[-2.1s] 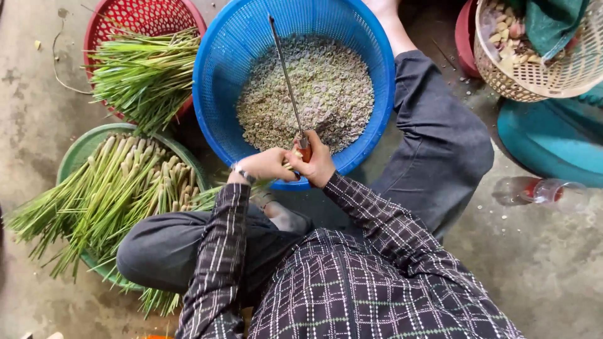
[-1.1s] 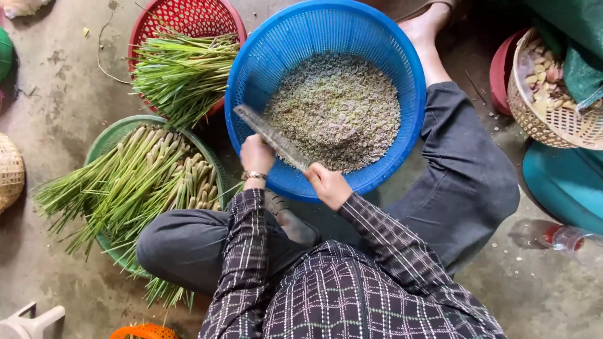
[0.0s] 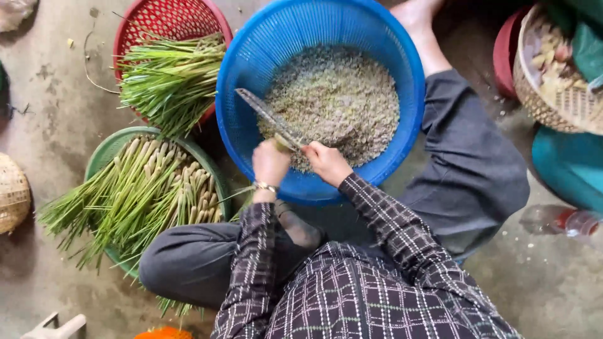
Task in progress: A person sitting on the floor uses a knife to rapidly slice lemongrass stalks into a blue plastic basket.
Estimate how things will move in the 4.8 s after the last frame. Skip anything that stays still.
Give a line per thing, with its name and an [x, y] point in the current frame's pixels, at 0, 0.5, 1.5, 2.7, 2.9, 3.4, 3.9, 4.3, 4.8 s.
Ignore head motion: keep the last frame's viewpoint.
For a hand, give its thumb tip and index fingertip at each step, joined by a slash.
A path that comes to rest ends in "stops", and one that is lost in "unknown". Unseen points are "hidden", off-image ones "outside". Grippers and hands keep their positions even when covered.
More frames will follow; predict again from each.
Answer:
long knife: [273, 122] [292, 110] [289, 122] [293, 108] [277, 135] [265, 127] [266, 130] [266, 129] [270, 130]
bunch of lemongrass stalks: [268, 167] [272, 169] [255, 171] [257, 169] [254, 171] [255, 179] [257, 182] [259, 180] [245, 174]
left hand: [283, 150]/[283, 150] [292, 155]/[295, 153] [277, 150]/[278, 140] [278, 144]/[280, 137] [273, 149]/[273, 145] [278, 155]/[277, 156] [280, 158]/[281, 155] [280, 154]/[280, 158] [266, 147]/[266, 147]
right hand: [305, 150]/[307, 156] [309, 153]/[316, 152] [322, 159]/[315, 140] [322, 141]/[313, 135] [313, 163]/[306, 150] [299, 157]/[291, 143] [302, 159]/[293, 144] [300, 156]/[295, 144] [307, 161]/[302, 147]

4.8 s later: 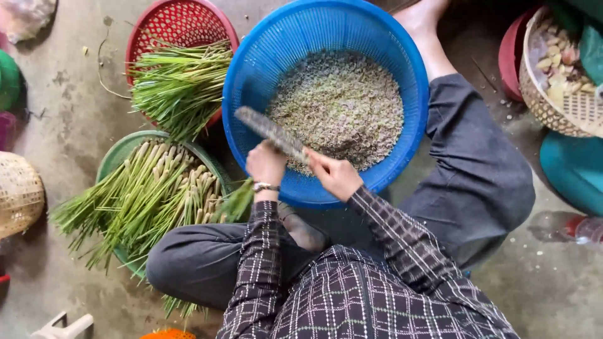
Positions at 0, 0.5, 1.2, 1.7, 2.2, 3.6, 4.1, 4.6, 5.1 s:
long knife: [275, 136] [282, 132] [284, 106] [290, 106] [283, 121] [269, 143] [277, 126] stops
bunch of lemongrass stalks: [254, 179] [266, 186] [269, 186] [277, 194] [264, 176] [257, 166] [271, 171] [282, 182] [266, 180]
left hand: [273, 152]/[273, 152] [288, 162]/[289, 159] [300, 164]/[308, 160] [310, 173]/[306, 164] [282, 152]/[282, 144] [267, 145]/[267, 142] [283, 153]/[286, 152] [303, 165]/[299, 158] [285, 158]/[286, 147]
right hand: [312, 164]/[307, 151] [314, 158]/[311, 146] [298, 164]/[307, 129] [307, 156]/[310, 128] [317, 158]/[312, 139] [306, 171]/[297, 156] [315, 153]/[306, 142] [308, 151]/[304, 140] [308, 156]/[303, 146]

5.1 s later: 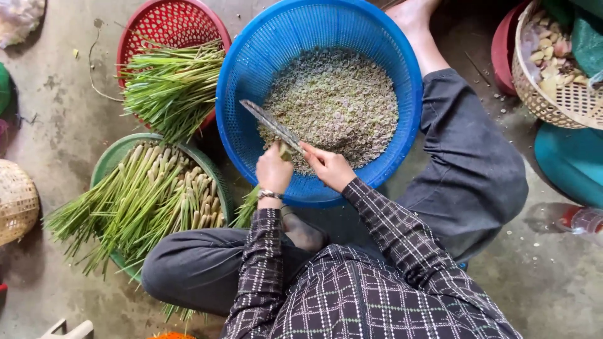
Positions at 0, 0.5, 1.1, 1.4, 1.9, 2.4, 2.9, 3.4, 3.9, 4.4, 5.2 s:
long knife: [276, 129] [271, 134] [274, 134] [286, 138] [268, 139] [273, 143] [272, 117] [284, 102] [272, 151] [272, 135] [269, 141]
bunch of lemongrass stalks: [266, 181] [248, 176] [253, 183] [248, 172] [258, 177] [265, 174] [281, 191] [268, 187] [264, 183] [265, 174] [279, 188]
left hand: [284, 158]/[285, 147] [270, 148]/[272, 145] [269, 157]/[276, 155] [259, 145]/[263, 137] [269, 152]/[269, 151] [279, 156]/[279, 156] [309, 178]/[309, 169] [289, 163]/[290, 150] [277, 161]/[273, 159] [278, 150]/[278, 151] [296, 166]/[295, 171]
right hand: [306, 156]/[301, 145] [309, 164]/[302, 148] [310, 160]/[301, 149] [320, 164]/[313, 153] [310, 165]/[298, 151] [314, 161]/[307, 154] [295, 169]/[299, 137] [320, 143]/[312, 129] [309, 176]/[302, 161] [313, 166]/[306, 154] [307, 162]/[299, 152]

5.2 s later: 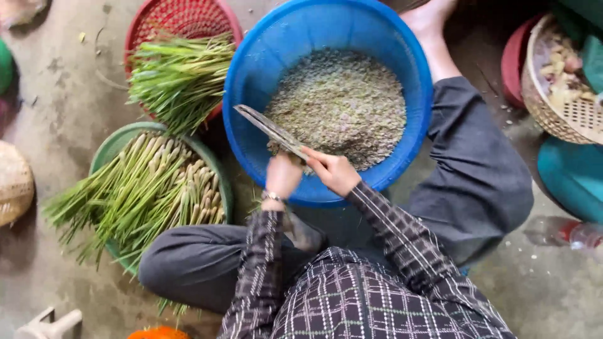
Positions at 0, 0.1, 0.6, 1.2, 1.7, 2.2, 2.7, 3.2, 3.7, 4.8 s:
long knife: [274, 134] [280, 117] [230, 106] [255, 161] [262, 138] [266, 161] [323, 115] [321, 112] [283, 139] [295, 108]
bunch of lemongrass stalks: [278, 183] [281, 179] [189, 191] [139, 204] [178, 224] [182, 213] [243, 184] [147, 107] [255, 176] [277, 178]
left hand: [297, 162]/[296, 167] [298, 162]/[302, 162] [250, 189]/[250, 181] [185, 177]/[190, 170] [233, 192]/[222, 202] [239, 185]/[232, 194] [277, 163]/[271, 165] [184, 63]/[194, 64] [283, 154]/[285, 152] [297, 163]/[300, 153]
right hand: [311, 159]/[303, 148] [314, 147]/[309, 136] [269, 176]/[269, 135] [293, 193]/[282, 169] [300, 178]/[293, 154] [306, 197]/[297, 175] [339, 160]/[342, 135] [344, 150]/[341, 136] [321, 170]/[313, 157] [313, 151]/[315, 132]

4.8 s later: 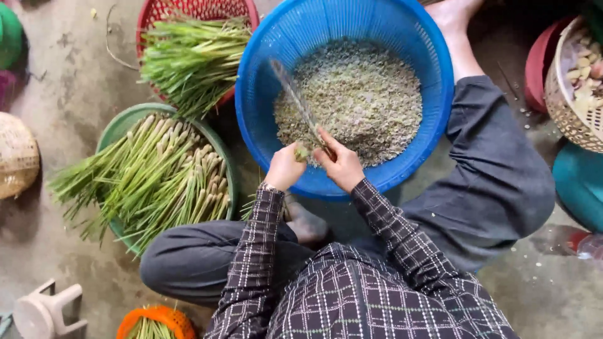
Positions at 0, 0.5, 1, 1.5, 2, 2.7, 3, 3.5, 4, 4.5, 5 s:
long knife: [300, 107] [291, 101] [283, 128] [270, 140] [268, 141] [272, 134] [273, 135] [281, 132] [286, 96] [284, 119] [283, 135]
bunch of lemongrass stalks: [281, 177] [286, 191] [268, 171] [262, 170] [261, 168] [261, 172] [264, 170] [266, 174] [281, 187] [265, 178] [260, 166]
left hand: [301, 162]/[304, 151] [312, 179]/[310, 170] [286, 151]/[287, 150] [275, 153]/[276, 156] [276, 149]/[277, 150] [275, 150]/[277, 150] [277, 151]/[276, 149] [287, 153]/[284, 150] [306, 175]/[303, 169] [287, 159]/[292, 151] [271, 146]/[275, 141]
right hand: [318, 151]/[320, 131] [308, 160]/[315, 132] [316, 161]/[311, 151] [312, 169]/[302, 158] [309, 170]/[301, 157] [310, 162]/[302, 148] [313, 165]/[303, 149] [318, 160]/[313, 150] [301, 156]/[310, 126] [315, 153]/[309, 140] [318, 165]/[313, 149]

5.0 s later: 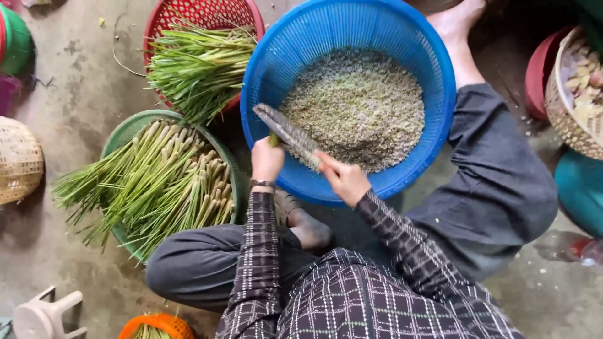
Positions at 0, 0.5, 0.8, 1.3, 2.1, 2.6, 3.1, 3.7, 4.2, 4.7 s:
long knife: [289, 137] [282, 132] [284, 129] [297, 106] [282, 144] [288, 127] [287, 119] [307, 115] [300, 100] [292, 131]
bunch of lemongrass stalks: [266, 168] [274, 171] [276, 171] [275, 171] [257, 177] [267, 175] [286, 184] [283, 171] [290, 183] [256, 171]
left hand: [277, 148]/[281, 143] [290, 152]/[293, 150] [294, 155]/[293, 156] [294, 152]/[299, 148] [272, 152]/[272, 149] [283, 151]/[288, 147] [308, 169]/[307, 165] [306, 155]/[309, 152] [321, 172]/[321, 158] [279, 143]/[284, 138]
right hand: [323, 167]/[318, 152] [318, 165]/[311, 149] [320, 159]/[313, 146] [327, 144]/[323, 133] [317, 176]/[313, 159] [323, 162]/[317, 154] [322, 153]/[315, 142] [342, 156]/[334, 147] [313, 160]/[325, 127] [328, 169]/[322, 153]

